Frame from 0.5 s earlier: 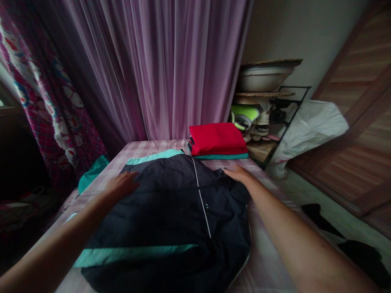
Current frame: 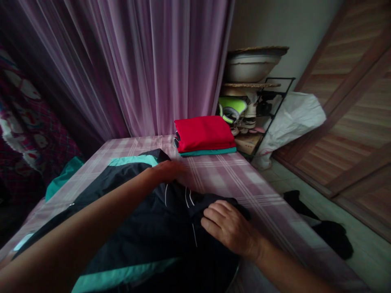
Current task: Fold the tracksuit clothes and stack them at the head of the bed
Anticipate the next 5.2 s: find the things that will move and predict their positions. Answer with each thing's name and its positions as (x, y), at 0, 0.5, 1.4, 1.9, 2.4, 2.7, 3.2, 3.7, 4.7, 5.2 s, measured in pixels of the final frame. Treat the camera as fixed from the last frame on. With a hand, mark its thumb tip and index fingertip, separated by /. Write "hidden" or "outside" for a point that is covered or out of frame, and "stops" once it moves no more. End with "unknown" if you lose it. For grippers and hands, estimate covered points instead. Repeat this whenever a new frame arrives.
navy and teal track jacket: (147, 232) (148, 227) (158, 212) (163, 218) (154, 219) (158, 221) (125, 265) (159, 204) (149, 212) (152, 213)
left hand: (174, 176)/(185, 172) (164, 169)/(163, 167) (177, 187)/(175, 175) (152, 197)/(154, 186) outside/(102, 285) (96, 248)/(97, 251) (130, 192)/(134, 196) (144, 230)/(149, 217) (115, 290)/(117, 272) (108, 278)/(110, 276)
right hand: (209, 222)/(201, 224) (226, 187)/(225, 182) (232, 176)/(230, 171) (244, 196)/(245, 190) (237, 213)/(231, 207) (225, 226)/(217, 219) outside/(152, 284) (256, 191)/(258, 182) (246, 209)/(245, 212) (264, 187)/(259, 192)

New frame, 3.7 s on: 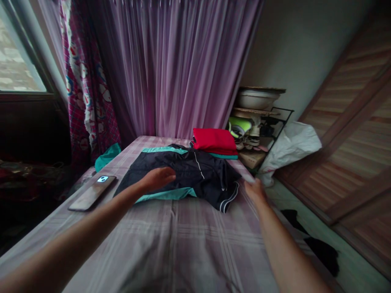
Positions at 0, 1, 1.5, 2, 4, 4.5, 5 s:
navy and teal track jacket: (180, 173) (173, 177) (175, 177) (174, 175) (184, 168) (183, 169) (184, 172)
left hand: (175, 177)/(176, 175) (153, 208)/(152, 204) (150, 201)/(148, 205) (150, 201)/(148, 203) (131, 176)/(128, 176) unknown
right hand: (245, 178)/(248, 175) (236, 189)/(236, 194) (251, 176)/(247, 181) (230, 168)/(231, 170) unknown

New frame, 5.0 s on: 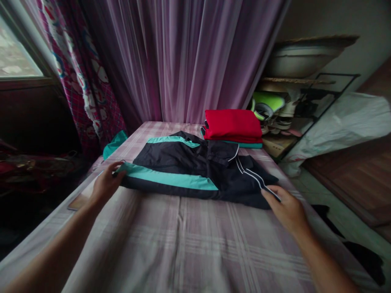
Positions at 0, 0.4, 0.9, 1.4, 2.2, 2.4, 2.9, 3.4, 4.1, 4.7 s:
navy and teal track jacket: (192, 167) (193, 173) (192, 172) (193, 178) (200, 175) (200, 173) (190, 171) (188, 170) (196, 171) (196, 171)
left hand: (125, 171)/(124, 164) (124, 185)/(126, 176) (153, 191)/(154, 180) (214, 160)/(218, 147) (197, 137)/(193, 135) (205, 145)/(204, 137) (199, 209)/(207, 193) (203, 211)/(205, 192) (197, 141)/(194, 136) (193, 145)/(192, 138)
right hand: (260, 191)/(261, 189) (263, 204)/(260, 189) (227, 203)/(222, 188) (237, 192)/(232, 195) (251, 194)/(250, 185) (253, 196)/(250, 190) (254, 186)/(255, 191) (251, 180)/(252, 177) (241, 184)/(241, 190) (243, 183)/(240, 181)

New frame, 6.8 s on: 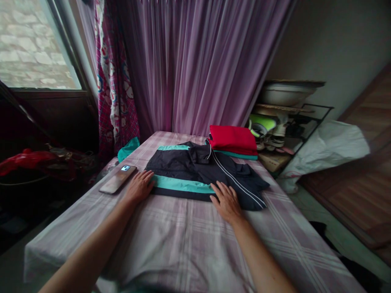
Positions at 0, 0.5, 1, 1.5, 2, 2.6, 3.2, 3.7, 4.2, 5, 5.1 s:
left hand: (155, 182)/(155, 173) (157, 183)/(158, 178) (157, 183)/(158, 178) (157, 184)/(158, 178) (169, 184)/(170, 180) (185, 191)/(185, 187) (187, 193)/(189, 182) (173, 184)/(172, 175) (190, 168)/(191, 161) (191, 151)/(192, 147) (179, 147)/(181, 145)
right hand: (212, 195)/(210, 184) (206, 193)/(206, 187) (199, 192)/(201, 185) (192, 196)/(193, 186) (202, 195)/(201, 186) (211, 187)/(209, 189) (213, 182)/(214, 184) (220, 173)/(216, 179) (238, 170)/(237, 171) stops

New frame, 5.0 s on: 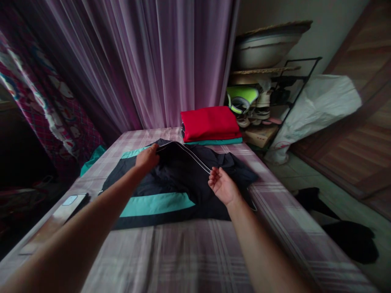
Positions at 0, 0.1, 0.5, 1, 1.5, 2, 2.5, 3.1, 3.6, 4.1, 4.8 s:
navy and teal track jacket: (174, 183) (171, 185) (168, 182) (168, 184) (167, 185) (165, 182) (166, 184) (168, 183) (168, 184) (166, 184) (165, 194)
left hand: (156, 155)/(159, 149) (135, 156)/(141, 151) (98, 193)/(109, 184) (94, 204)/(105, 196) (88, 211)/(104, 199) (144, 189)/(140, 177) (144, 191)/(141, 179) (144, 191)/(141, 179) (135, 192)/(133, 182) (135, 193)/(133, 181) (129, 206)/(128, 192)
right hand: (216, 166)/(214, 168) (217, 166)/(214, 169) (212, 177)/(209, 176) (222, 193)/(219, 190) (227, 184)/(223, 186) (153, 190)/(156, 178) (200, 188)/(200, 178) (156, 196)/(159, 183) (189, 198)/(188, 186) (187, 197)/(186, 186) (188, 211)/(187, 197)

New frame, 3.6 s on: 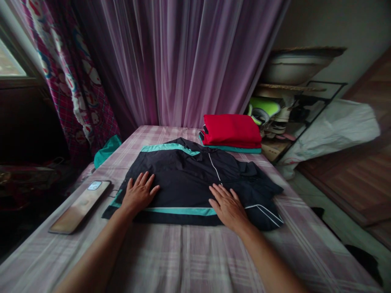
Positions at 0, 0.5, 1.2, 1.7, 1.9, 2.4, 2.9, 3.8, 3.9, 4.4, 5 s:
navy and teal track jacket: (189, 182) (188, 183) (187, 191) (189, 197) (186, 199) (183, 196) (184, 200) (188, 199) (188, 198) (188, 200) (189, 203)
left hand: (157, 186)/(153, 175) (157, 186)/(153, 175) (152, 198)/(149, 185) (154, 193)/(149, 191) (165, 175)/(164, 165) (171, 181)/(169, 170) unknown
right hand: (212, 199)/(209, 187) (210, 198)/(208, 187) (213, 212)/(209, 198) (215, 202)/(211, 201) (211, 166)/(208, 165) (182, 143)/(185, 139) (189, 142)/(191, 131) (219, 155)/(219, 153) (214, 155)/(213, 150) (221, 168)/(220, 161) (219, 169)/(219, 162)

